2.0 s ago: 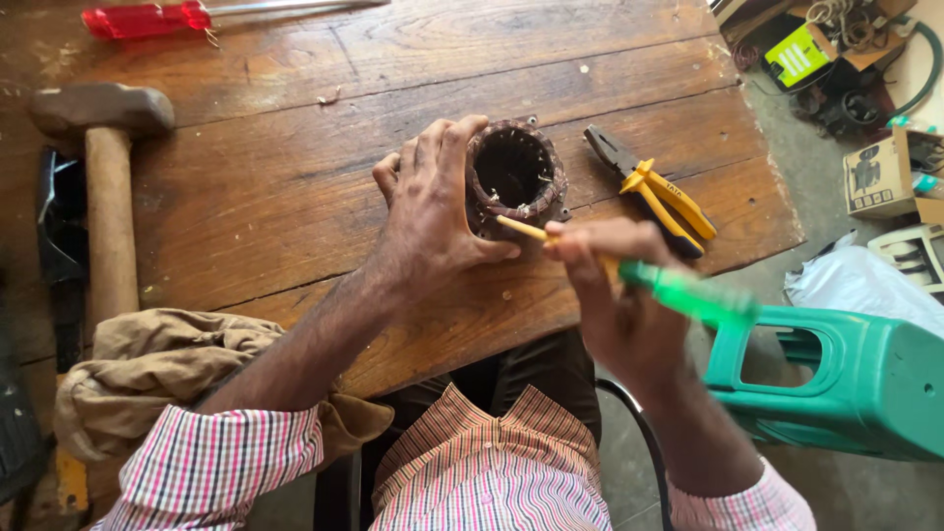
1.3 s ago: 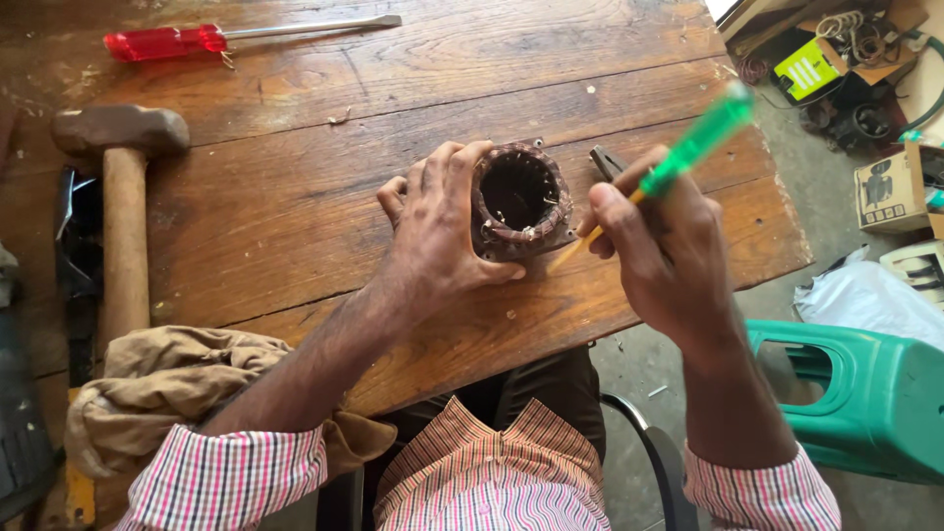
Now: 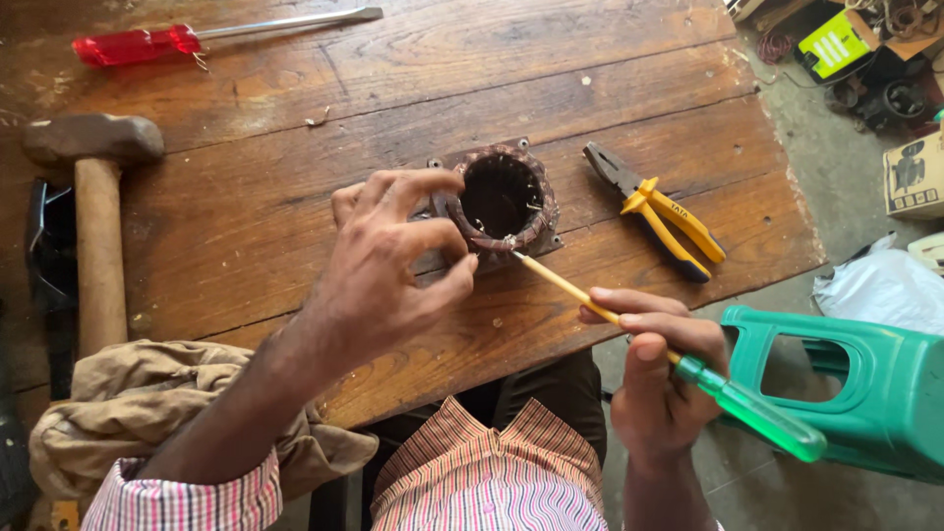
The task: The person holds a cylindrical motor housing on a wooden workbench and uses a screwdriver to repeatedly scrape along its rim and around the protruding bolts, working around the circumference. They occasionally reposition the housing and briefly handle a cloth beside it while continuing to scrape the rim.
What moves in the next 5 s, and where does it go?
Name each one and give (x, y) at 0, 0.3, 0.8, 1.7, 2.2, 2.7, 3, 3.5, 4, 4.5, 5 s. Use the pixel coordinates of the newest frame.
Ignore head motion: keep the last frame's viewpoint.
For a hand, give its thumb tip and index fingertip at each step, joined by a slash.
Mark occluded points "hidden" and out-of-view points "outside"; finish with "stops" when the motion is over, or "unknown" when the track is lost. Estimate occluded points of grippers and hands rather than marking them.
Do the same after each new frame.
green-handled screwdriver with yellow shaft: (661, 350) (595, 374) (557, 395) (505, 390) (500, 405) (498, 406) (511, 417) (583, 329) (740, 324) (757, 278) (732, 245)
crumpled tan cloth: (155, 395) (155, 395) (155, 395) (155, 395) (155, 395) (155, 395) (155, 395) (155, 395) (155, 395) (155, 395) (266, 416)
left hand: (466, 270)/(455, 269) (467, 283)/(459, 286) (478, 295)/(456, 303) (454, 307)/(442, 306) (452, 308)/(434, 320) (452, 315)/(440, 319) (450, 306)/(430, 317) (445, 301)/(435, 302) (457, 209)/(447, 166) (263, 394)/(199, 365) (245, 370)/(217, 353)
right hand: (642, 345)/(638, 323) (580, 377)/(586, 350) (529, 391)/(540, 373) (485, 397)/(489, 390) (476, 410)/(482, 400) (476, 409)/(482, 404) (490, 403)/(495, 389) (555, 311)/(541, 301) (762, 311)/(736, 302) (739, 282)/(743, 271) (700, 251)/(700, 232)

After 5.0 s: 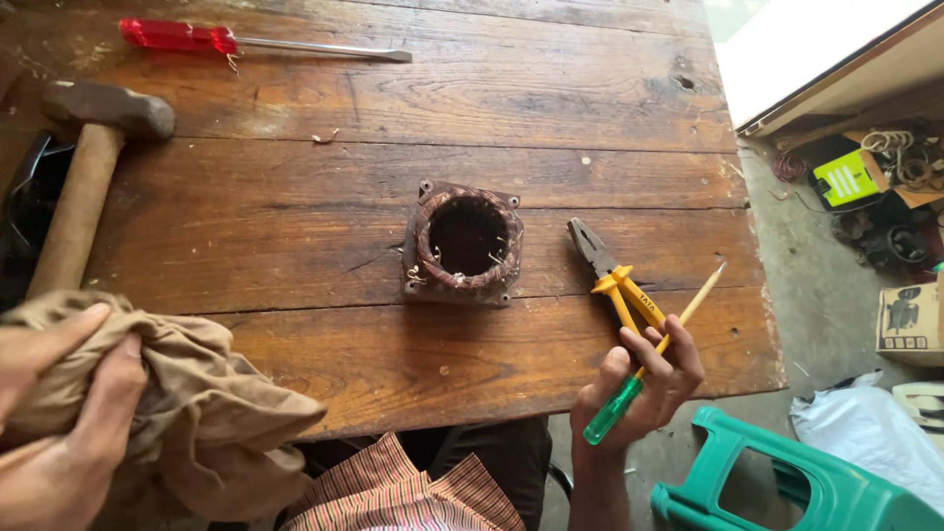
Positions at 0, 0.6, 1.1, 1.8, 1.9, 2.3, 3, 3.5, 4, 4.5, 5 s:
green-handled screwdriver with yellow shaft: (655, 354) (651, 355) (570, 433) (511, 427) (521, 414) (525, 388) (501, 392) (528, 435) (543, 440) (548, 412) (507, 388)
crumpled tan cloth: (177, 406) (93, 333) stops
left hand: (133, 361)/(110, 338) (433, 340)/(475, 250) (430, 318)/(470, 188) (436, 320)/(469, 192) (434, 320)/(467, 193) (431, 318)/(468, 194) (431, 319)/(467, 189) (433, 323)/(469, 192) (432, 323)/(468, 189) (432, 322)/(469, 189) (436, 321)/(461, 167)
right hand: (624, 351)/(628, 332) (631, 359)/(652, 341) (547, 427)/(571, 400) (489, 413)/(521, 390) (492, 401)/(525, 381) (476, 361)/(509, 348) (471, 357)/(497, 354) (476, 364)/(502, 351) (480, 358)/(499, 339) (481, 341)/(502, 329) (457, 341)/(473, 329)

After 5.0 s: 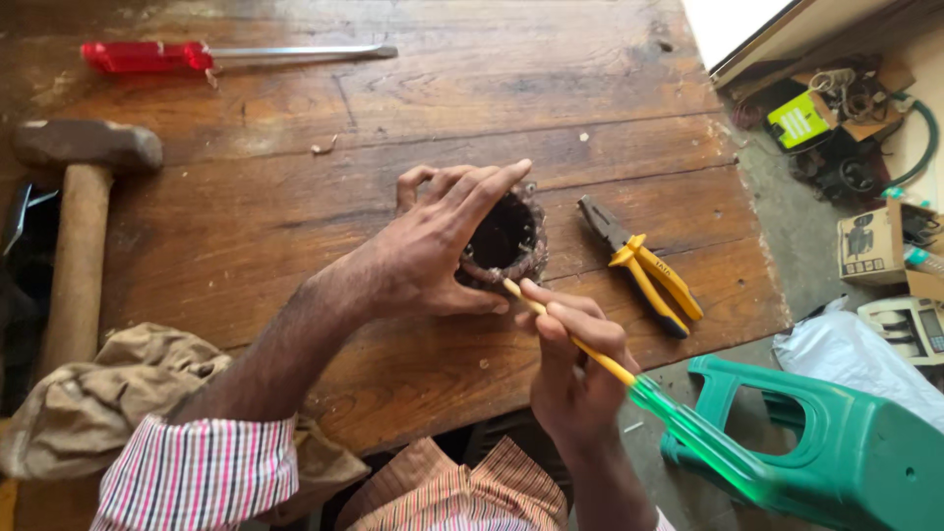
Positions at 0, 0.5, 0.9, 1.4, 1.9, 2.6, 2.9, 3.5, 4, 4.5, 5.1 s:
green-handled screwdriver with yellow shaft: (617, 370) (618, 367) (641, 352) (628, 373) (669, 420) (593, 344) (627, 296) (571, 268) (695, 340) (780, 417) (833, 431)
crumpled tan cloth: (130, 383) (130, 383) (130, 383) (130, 383) (130, 383) (130, 383) (130, 383) (130, 383) (130, 383) (130, 383) (212, 425)
left hand: (505, 317)/(521, 164) (508, 325)/(524, 172) (513, 321)/(521, 168) (508, 320)/(521, 170) (505, 321)/(521, 168) (513, 306)/(529, 159) (509, 313)/(522, 162) (507, 304)/(523, 162) (513, 320)/(530, 165) (531, 333)/(548, 175) (301, 413)/(232, 355)
right hand: (557, 334)/(567, 320) (545, 333)/(539, 319) (542, 315)/(541, 306) (530, 316)/(532, 307) (541, 310)/(541, 294) (509, 288)/(510, 276) (517, 273)/(511, 260) (501, 250)/(500, 244) (581, 302)/(603, 283) (745, 391)/(706, 359) (814, 395)/(797, 382)

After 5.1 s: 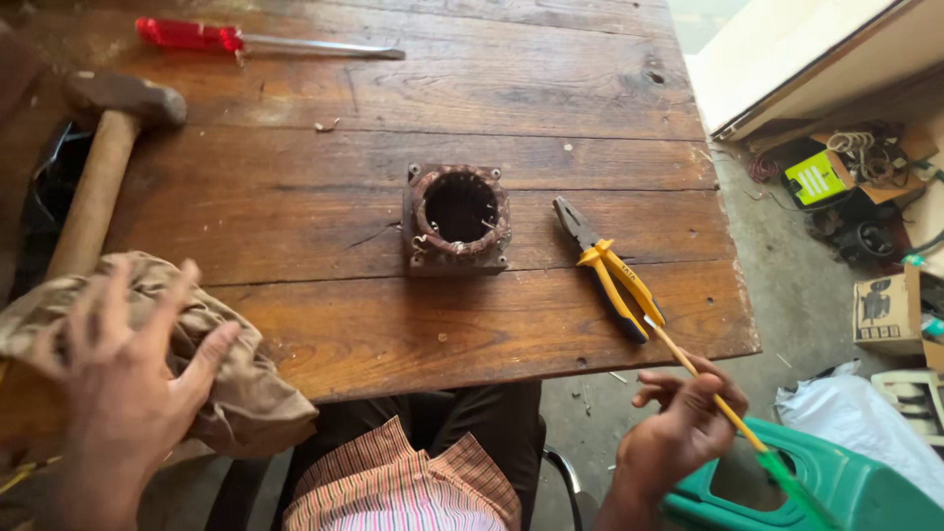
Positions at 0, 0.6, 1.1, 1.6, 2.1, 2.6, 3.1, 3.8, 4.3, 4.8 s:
green-handled screwdriver with yellow shaft: (732, 416) (693, 395) (560, 359) (534, 308) (552, 333) (547, 314) (528, 286) (563, 350) (561, 334) (529, 304)
crumpled tan cloth: (170, 347) (197, 357) (141, 301) stops
left hand: (236, 326)/(184, 263) (243, 294)/(197, 289) (417, 291)/(467, 133) (427, 268)/(456, 127) stops
right hand: (715, 378)/(707, 370) (672, 360)/(663, 350) (524, 327)/(525, 296) (484, 270)/(486, 267) (501, 274)/(506, 272) (484, 260)/(481, 253) (476, 249)/(475, 250) (490, 270)/(483, 264) (488, 271)/(486, 261) (475, 258)/(472, 259)

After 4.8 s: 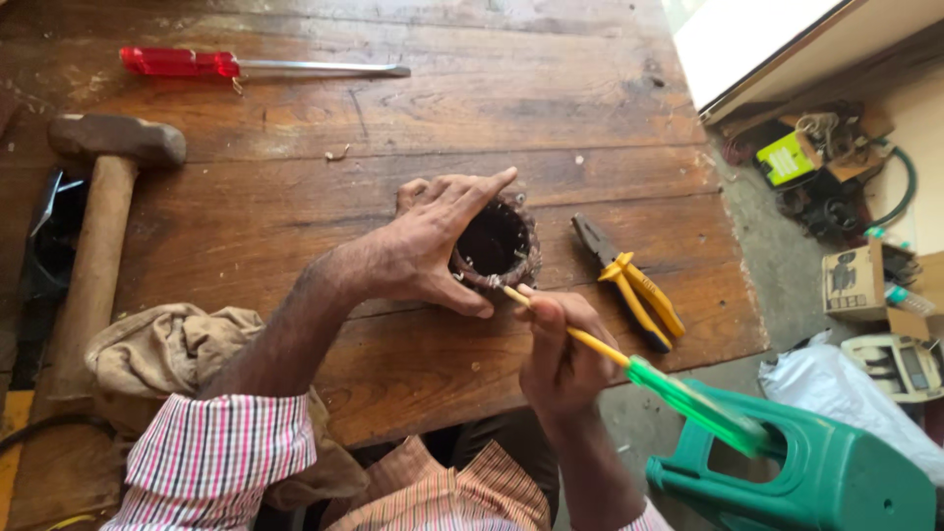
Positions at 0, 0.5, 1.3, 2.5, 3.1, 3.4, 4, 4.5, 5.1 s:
green-handled screwdriver with yellow shaft: (617, 357) (602, 368) (612, 424) (596, 370) (647, 372) (592, 325) (655, 382) (666, 391) (625, 403)
right hand: (555, 313)/(548, 311) (547, 328)/(538, 319) (554, 343)/(549, 328) (522, 311)/(521, 303) (559, 315)/(546, 308) (516, 273)/(514, 273) (547, 293)/(538, 288) (553, 308)/(547, 303) (599, 338)/(598, 308)

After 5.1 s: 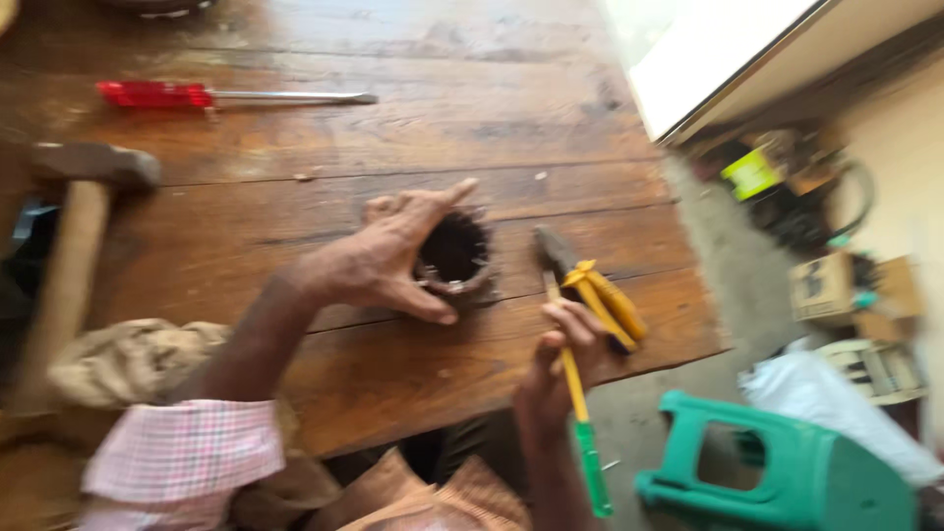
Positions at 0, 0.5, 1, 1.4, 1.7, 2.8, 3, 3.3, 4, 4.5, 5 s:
green-handled screwdriver with yellow shaft: (575, 391) (600, 412) (614, 411) (629, 410) (623, 411) (553, 358) (557, 338) (568, 333) (572, 370) (578, 378) (567, 375)
crumpled tan cloth: (155, 372) (155, 372) (261, 443) (209, 429) (205, 407) (143, 336) stops
left hand: (449, 326)/(468, 181) (298, 407)/(237, 310) (256, 368)/(226, 395) (202, 374)/(184, 393) (241, 336)/(182, 304) (457, 265)/(468, 227) (465, 256)/(478, 224) (469, 259)/(477, 228) (461, 297)/(481, 228) (444, 307)/(436, 171) (445, 304)/(441, 173)
right hand: (548, 330)/(550, 304) (564, 350)/(556, 323) (577, 359)/(561, 332) (593, 366)/(575, 342) (584, 369)/(567, 353) (548, 299)/(553, 286) (549, 298)/(555, 284) (555, 299)/(558, 284) (555, 312)/(567, 304) (510, 303)/(516, 301) (491, 292)/(497, 287)

